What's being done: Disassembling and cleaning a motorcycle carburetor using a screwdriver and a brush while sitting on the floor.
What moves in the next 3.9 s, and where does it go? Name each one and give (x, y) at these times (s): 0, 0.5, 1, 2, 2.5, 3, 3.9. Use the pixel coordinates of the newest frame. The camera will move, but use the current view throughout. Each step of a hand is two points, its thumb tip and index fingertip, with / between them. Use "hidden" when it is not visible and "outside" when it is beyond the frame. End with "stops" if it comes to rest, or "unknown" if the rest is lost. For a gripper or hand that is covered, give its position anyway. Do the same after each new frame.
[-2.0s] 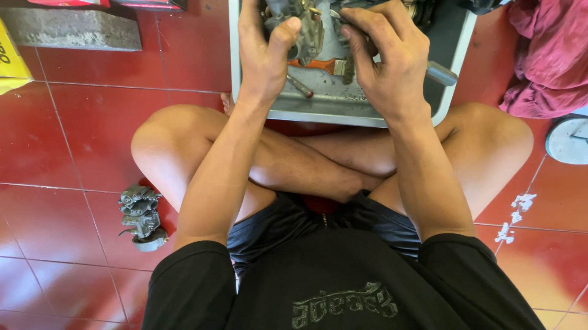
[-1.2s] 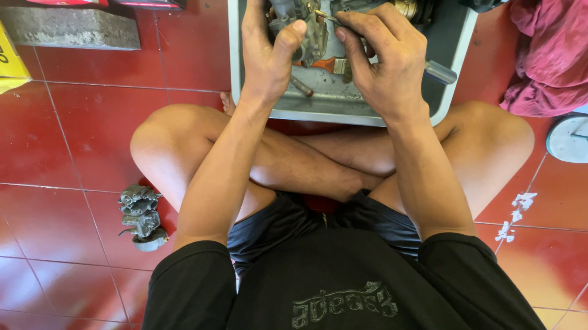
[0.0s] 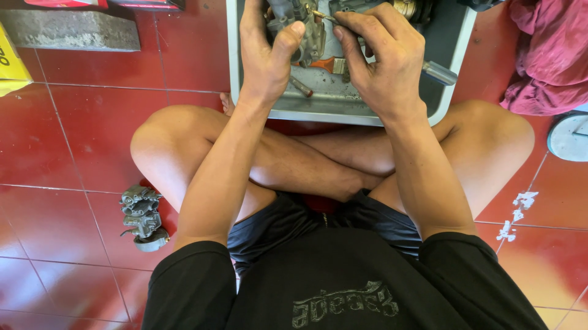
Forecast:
grey metal carburetor body: (302, 25) (301, 27) (303, 26) (302, 26) (290, 20) (277, 19) (265, 14)
screwdriver with grey handle: (388, 46) (389, 55) (389, 49) (391, 61) (389, 44) (381, 38) (368, 28)
left hand: (297, 29)/outside (302, 36)/outside (299, 28)/outside (304, 32)/outside (262, 1)/(268, 5) outside outside
right hand: (338, 27)/(338, 15) (341, 30)/(342, 28) (336, 27)/(338, 16) (343, 30)/(340, 20) outside (354, 31)/(351, 40) (371, 46)/(358, 20)

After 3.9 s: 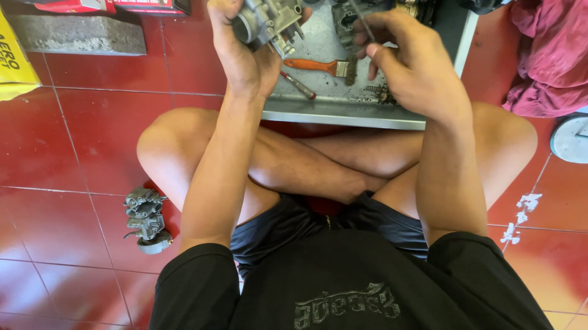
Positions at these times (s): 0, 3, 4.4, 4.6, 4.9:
grey metal carburetor body: (269, 21) hidden hidden (262, 11) (269, 15)
screwdriver with grey handle: (369, 35) (327, 47) (337, 48) (362, 33) (370, 26)
right hand: (372, 51)/(360, 27) (336, 56)/(321, 52) (346, 53)/(333, 51) (359, 37)/(361, 24) (368, 32)/(370, 20)

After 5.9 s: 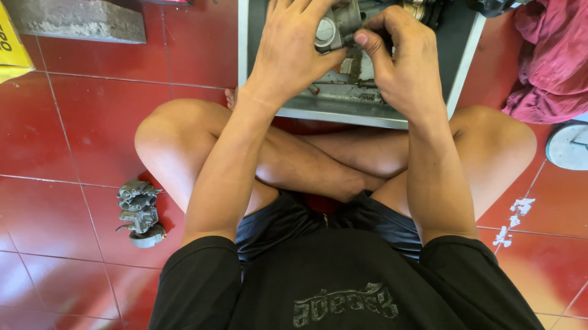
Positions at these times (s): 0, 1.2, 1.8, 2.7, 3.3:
grey metal carburetor body: (336, 25) (341, 29) (361, 26) (389, 28) (389, 21)
left hand: (339, 50)/outside (319, 2)/outside (333, 7)/outside (359, 37)/(355, 26) (356, 17)/(359, 14)
right hand: (360, 36)/(367, 37) (337, 54)/outside (345, 57)/(373, 4) (402, 30)/outside (393, 24)/outside

